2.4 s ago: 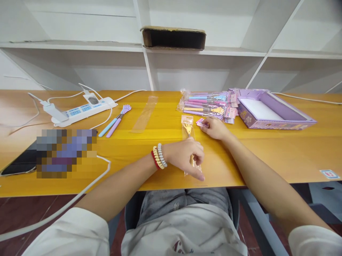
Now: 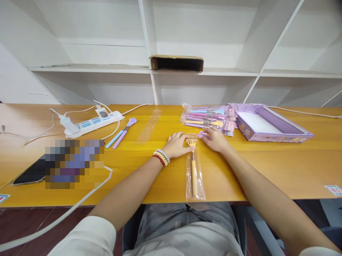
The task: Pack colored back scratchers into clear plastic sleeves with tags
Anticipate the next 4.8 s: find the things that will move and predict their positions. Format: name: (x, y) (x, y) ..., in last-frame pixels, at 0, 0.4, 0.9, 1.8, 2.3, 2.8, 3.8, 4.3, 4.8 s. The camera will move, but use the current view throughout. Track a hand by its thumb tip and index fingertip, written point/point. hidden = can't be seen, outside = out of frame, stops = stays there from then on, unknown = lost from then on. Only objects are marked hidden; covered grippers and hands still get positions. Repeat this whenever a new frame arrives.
orange back scratcher in clear sleeve: (194, 168) (192, 173) (192, 174) (191, 174) (191, 174) (190, 175) stops
left hand: (195, 148)/(189, 139) (194, 151)/(190, 137) (194, 153)/(192, 135) (195, 156)/(193, 134) (195, 156)/(192, 132) (192, 146)/(190, 131) (193, 144)/(193, 132) stops
right hand: (203, 137)/(203, 134) (197, 142)/(193, 139) (197, 143)/(194, 138) (198, 134)/(198, 140) (206, 135)/(206, 134) (205, 137)/(208, 135) (201, 134)/(201, 129) (200, 134)/(201, 133) (201, 132)/(198, 134)

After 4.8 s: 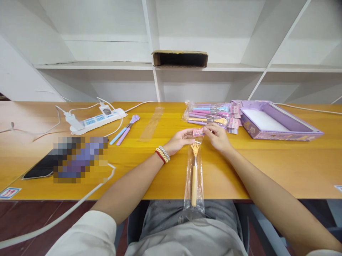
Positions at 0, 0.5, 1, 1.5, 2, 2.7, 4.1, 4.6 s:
small pink tag: (198, 132) (198, 133) (198, 132) (198, 133) (197, 134) (193, 138) (193, 140) (194, 141)
left hand: (196, 142)/(198, 130) (197, 144)/(201, 131) (197, 144)/(200, 130) (196, 142)/(198, 129) (196, 142)/(197, 129) (193, 135)/(191, 131) (192, 136)/(190, 129) (193, 136)/(195, 135)
right hand: (205, 129)/(201, 131) (205, 130)/(202, 131) (205, 131)/(203, 132) (204, 131)/(204, 135) (202, 130)/(202, 132) (199, 135)/(199, 131) (200, 138)/(195, 138) (201, 137)/(196, 139)

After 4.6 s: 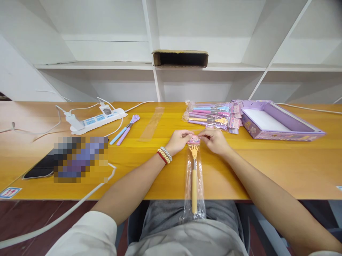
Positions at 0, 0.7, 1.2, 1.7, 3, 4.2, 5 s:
orange back scratcher in clear sleeve: (194, 176) (195, 177) (195, 178) (195, 178) (204, 147) (201, 126) (218, 112)
small pink tag: (194, 141) (194, 141) (194, 140) (195, 139) (217, 124) (219, 104) (240, 93)
left hand: (193, 136)/(195, 135) (191, 139)/(196, 138) (190, 142)/(195, 135) (191, 142)/(194, 134) (183, 156)/(198, 155) (192, 134)/(188, 131) (192, 141)/(191, 135)
right hand: (201, 137)/(197, 139) (203, 142)/(196, 136) (197, 142)/(195, 138) (195, 143)/(194, 139) (220, 127)/(218, 126) (196, 140)/(194, 135) (201, 125)/(207, 127)

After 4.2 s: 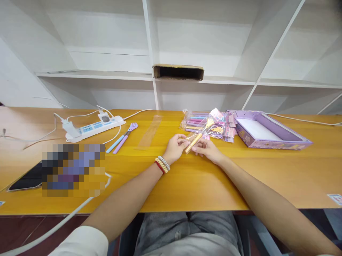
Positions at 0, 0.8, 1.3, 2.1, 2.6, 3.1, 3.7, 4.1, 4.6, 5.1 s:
orange back scratcher in clear sleeve: (199, 135) (215, 122) (213, 121) (209, 121) stops
small pink tag: (215, 114) (234, 105) hidden hidden hidden hidden hidden hidden hidden hidden
small pink tag: (206, 137) hidden hidden hidden hidden hidden (206, 137) (203, 142) stops
empty clear plastic sleeve: (150, 132) (150, 132) (150, 132) (150, 132) (150, 132) (150, 132) (158, 135) (174, 149) (185, 161) (186, 169)
left hand: (190, 143)/(186, 139) (190, 149)/(189, 143) (190, 155)/(190, 151) (191, 156)/(191, 153) (191, 156)/(190, 153) (181, 146)/(181, 144) (176, 142)/(166, 143) (170, 139)/(161, 135) (185, 149)/(179, 144) (186, 153)/(181, 142)
right hand: (194, 149)/(192, 144) (199, 133)/(205, 136) (195, 117)/(197, 118) (185, 121)/(188, 119) (183, 125)/(188, 118) (198, 136)/(200, 131) (211, 140)/(207, 138) (205, 143)/(206, 146) (206, 146)/(204, 143) (206, 144)/(204, 142)

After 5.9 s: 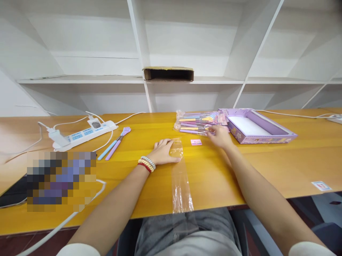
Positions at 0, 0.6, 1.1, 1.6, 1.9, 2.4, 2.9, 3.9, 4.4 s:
purple cardboard display box: (255, 127) (257, 127) (267, 140) (267, 141) (267, 141) (272, 140) (269, 140) stops
right hand: (209, 132)/(210, 130) (232, 133)/(238, 137) (226, 142)/(228, 142) (226, 142)/(227, 142) (227, 142)/(228, 141) (230, 132)/(234, 127) (196, 144)/(197, 144) (197, 147)/(196, 143) (193, 148)/(191, 144)

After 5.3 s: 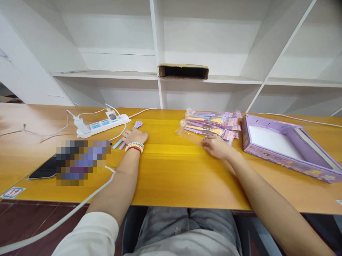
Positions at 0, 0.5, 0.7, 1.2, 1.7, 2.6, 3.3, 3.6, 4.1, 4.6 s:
purple back scratcher: (131, 135) (134, 133) (140, 134) (180, 137) (188, 141) (149, 135) stops
light blue back scratcher: (123, 139) (123, 139) (123, 139) (123, 139) (123, 139) (123, 139) (123, 139) (123, 139) (137, 131) (137, 131)
left hand: (145, 133)/(134, 132) (142, 135)/(135, 131) (146, 135)/(143, 133) (182, 138)/(185, 135) (192, 143)/(190, 141) (153, 133)/(151, 134) (151, 134)/(149, 134) stops
right hand: (205, 147)/(202, 146) (205, 148)/(202, 146) (205, 146)/(203, 147) (204, 136)/(204, 130) (201, 138)/(201, 142) (202, 140)/(203, 144) (201, 143)/(202, 145) (201, 144)/(201, 146) stops

